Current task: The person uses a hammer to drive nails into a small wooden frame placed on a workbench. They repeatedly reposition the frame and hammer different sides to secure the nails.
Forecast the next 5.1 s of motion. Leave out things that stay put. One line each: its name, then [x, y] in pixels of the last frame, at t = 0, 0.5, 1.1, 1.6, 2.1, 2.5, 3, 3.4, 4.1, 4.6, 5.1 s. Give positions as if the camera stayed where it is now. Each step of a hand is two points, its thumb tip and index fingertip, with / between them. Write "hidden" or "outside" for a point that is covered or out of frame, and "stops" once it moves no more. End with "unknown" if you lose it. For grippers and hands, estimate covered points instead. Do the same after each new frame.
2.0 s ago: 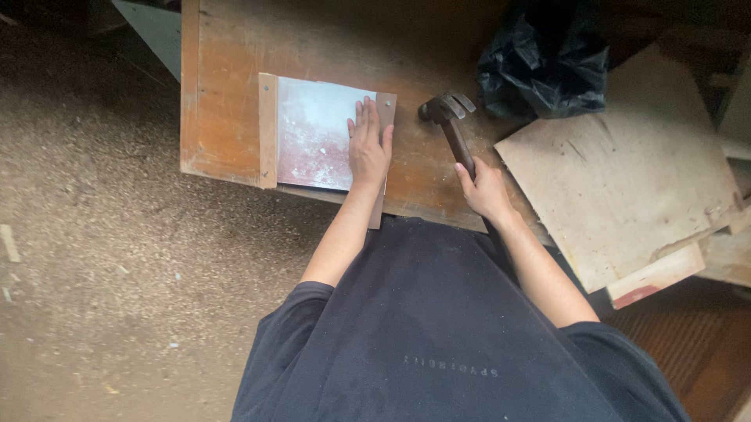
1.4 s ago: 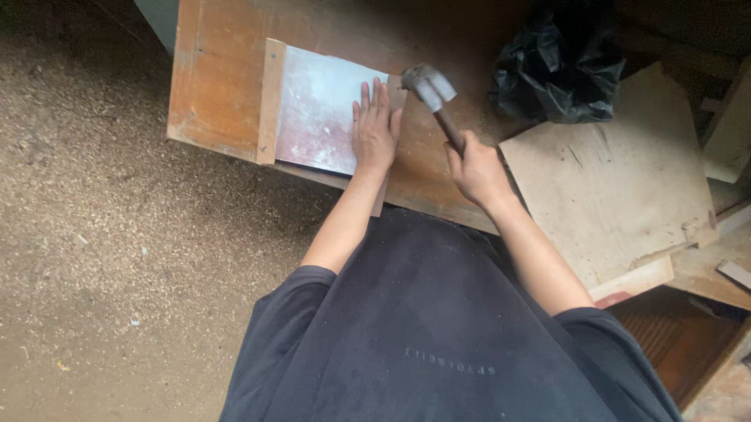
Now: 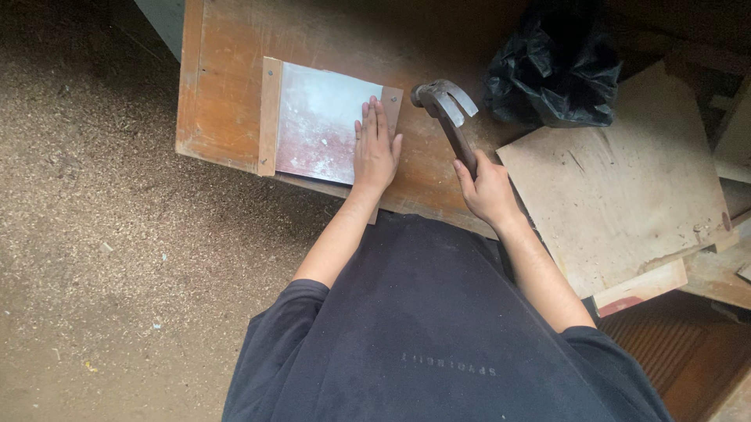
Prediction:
claw hammer with wooden handle: [455, 134] [449, 138] [488, 162] [451, 140] [479, 179] [458, 141] [473, 185] [454, 129] [477, 183] [462, 121] [494, 151]
right hand: [456, 164]/[466, 163] [453, 166]/[462, 163] [478, 183]/[477, 172] [454, 170]/[463, 162] [466, 202]/[462, 188] [457, 163]/[469, 158] [477, 200]/[479, 181] [448, 147]/[456, 137] [482, 196]/[488, 179] [457, 142]/[463, 135] [484, 175]/[492, 169]

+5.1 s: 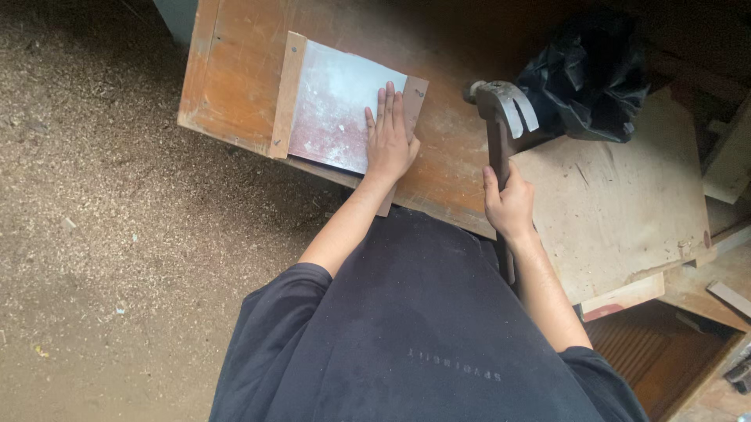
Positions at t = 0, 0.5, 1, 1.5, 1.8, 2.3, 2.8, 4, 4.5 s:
claw hammer with wooden handle: [499, 147] [504, 157] [494, 173] [499, 152] [484, 149] [530, 94] [497, 115] [460, 148] [472, 111]
left hand: [411, 137]/[394, 90] [414, 121]/[389, 90] [416, 123]/[388, 91] [419, 125]/[389, 89] [414, 122]/[392, 87] [417, 129]/[387, 93] [418, 128]/[389, 92] stops
right hand: [487, 169]/[494, 165] [493, 177]/[502, 169] [495, 188]/[508, 161] [496, 165]/[504, 135] [485, 163]/[493, 136] [511, 136]/[515, 117] [488, 145]/[497, 132] [461, 174]/[471, 157] [464, 143]/[478, 135]

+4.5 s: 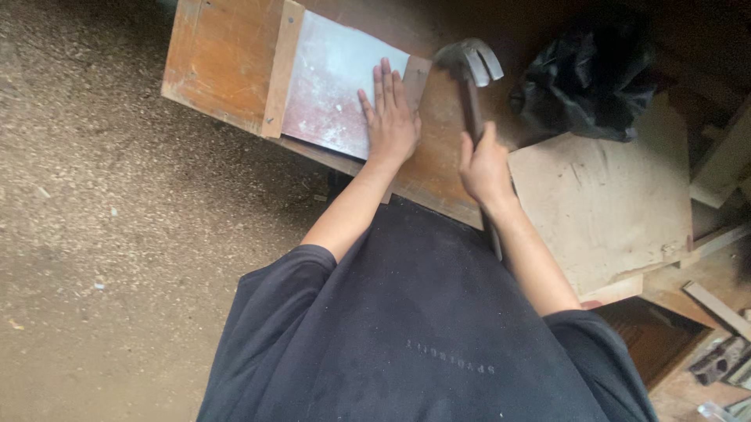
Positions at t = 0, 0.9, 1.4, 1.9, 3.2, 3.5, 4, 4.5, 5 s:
claw hammer with wooden handle: [473, 111] [497, 162] [502, 142] [502, 121] [482, 166] [458, 142] [485, 198] [452, 136] [515, 155]
right hand: [463, 143]/[477, 136] [498, 170]/[493, 140] [499, 155]/[500, 123] [509, 167]/[517, 141] [454, 189]/[459, 173] [451, 173]/[458, 163] [469, 212]/[474, 197] [448, 160]/[457, 155] [488, 196]/[496, 179]

